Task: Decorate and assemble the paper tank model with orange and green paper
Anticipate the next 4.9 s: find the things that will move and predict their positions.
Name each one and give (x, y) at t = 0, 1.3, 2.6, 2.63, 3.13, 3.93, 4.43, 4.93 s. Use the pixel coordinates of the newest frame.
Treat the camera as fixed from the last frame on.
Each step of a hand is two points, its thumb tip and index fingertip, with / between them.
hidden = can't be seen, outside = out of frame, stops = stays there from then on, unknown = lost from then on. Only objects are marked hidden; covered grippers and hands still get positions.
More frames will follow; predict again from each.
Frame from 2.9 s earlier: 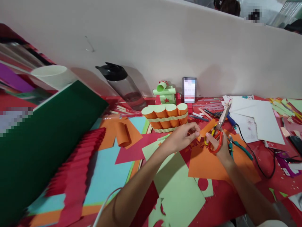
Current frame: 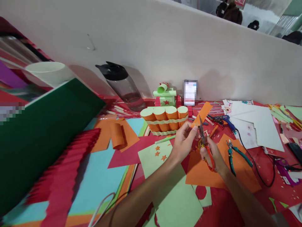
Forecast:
orange paper strip: (201, 116) (205, 121) stops
right hand: (198, 148)/(196, 142) (198, 149)/(200, 146) stops

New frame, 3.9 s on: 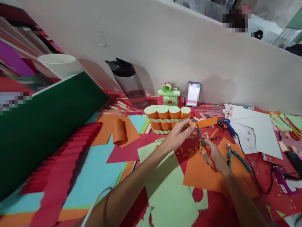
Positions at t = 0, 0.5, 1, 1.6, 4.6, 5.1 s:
orange paper strip: (206, 123) (207, 124) (206, 123) (206, 123) (201, 119) (200, 118)

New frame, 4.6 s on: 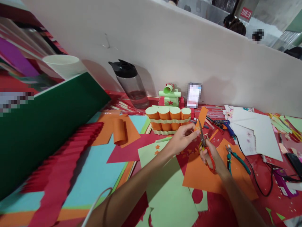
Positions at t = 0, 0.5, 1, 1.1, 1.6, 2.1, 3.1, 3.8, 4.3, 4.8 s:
scissors with red and yellow handles: (203, 143) (203, 143) (203, 143) (203, 143) (203, 144) (204, 143) hidden (215, 140) (222, 136) (212, 140)
orange paper strip: (201, 120) (201, 119) (201, 120) (202, 121) (203, 123) (203, 124) hidden hidden hidden (191, 144)
small orange paper piece: hidden hidden hidden hidden hidden hidden (198, 135) (202, 145) (204, 137) (193, 124)
left hand: (202, 130)/(196, 137) (201, 131)/(194, 137) (199, 129)/(193, 137) (199, 129)/(192, 137) (198, 130)/(192, 138) (197, 129)/(190, 137) (202, 135)/(194, 141) (204, 146)/(199, 149) (209, 140)/(203, 144) (196, 127)/(191, 131)

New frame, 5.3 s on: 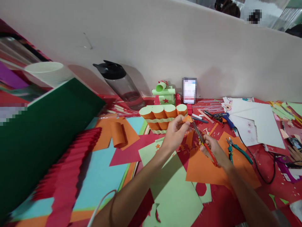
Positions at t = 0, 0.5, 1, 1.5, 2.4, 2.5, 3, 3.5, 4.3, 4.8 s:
scissors with red and yellow handles: (202, 139) (201, 139) (202, 139) (202, 139) (203, 138) (203, 138) (203, 138) (202, 138) (203, 138) (208, 135)
small orange paper piece: (188, 119) (190, 123) (190, 123) (190, 123) (191, 123) (191, 123) stops
left hand: (192, 122)/(187, 126) (194, 126)/(189, 129) (194, 127)/(188, 129) (194, 127)/(189, 129) (197, 124)/(190, 130) (196, 125)/(189, 130) (196, 125)/(191, 132) (195, 126)/(190, 133) (196, 125)/(190, 132) (198, 126)/(190, 133)

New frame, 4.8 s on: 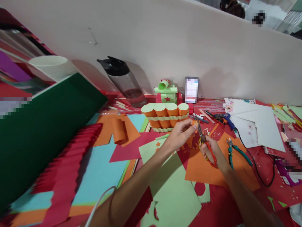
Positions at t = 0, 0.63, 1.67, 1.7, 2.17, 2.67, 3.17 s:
scissors with red and yellow handles: (209, 135) (216, 132) (216, 130) (215, 131) (204, 137) stops
small orange paper piece: (194, 124) (199, 134) (200, 127) (198, 126) (192, 120) stops
left hand: (199, 125)/(191, 132) (201, 136)/(196, 142) (199, 129)/(195, 133) (198, 128)/(194, 132) (193, 123)/(189, 126) stops

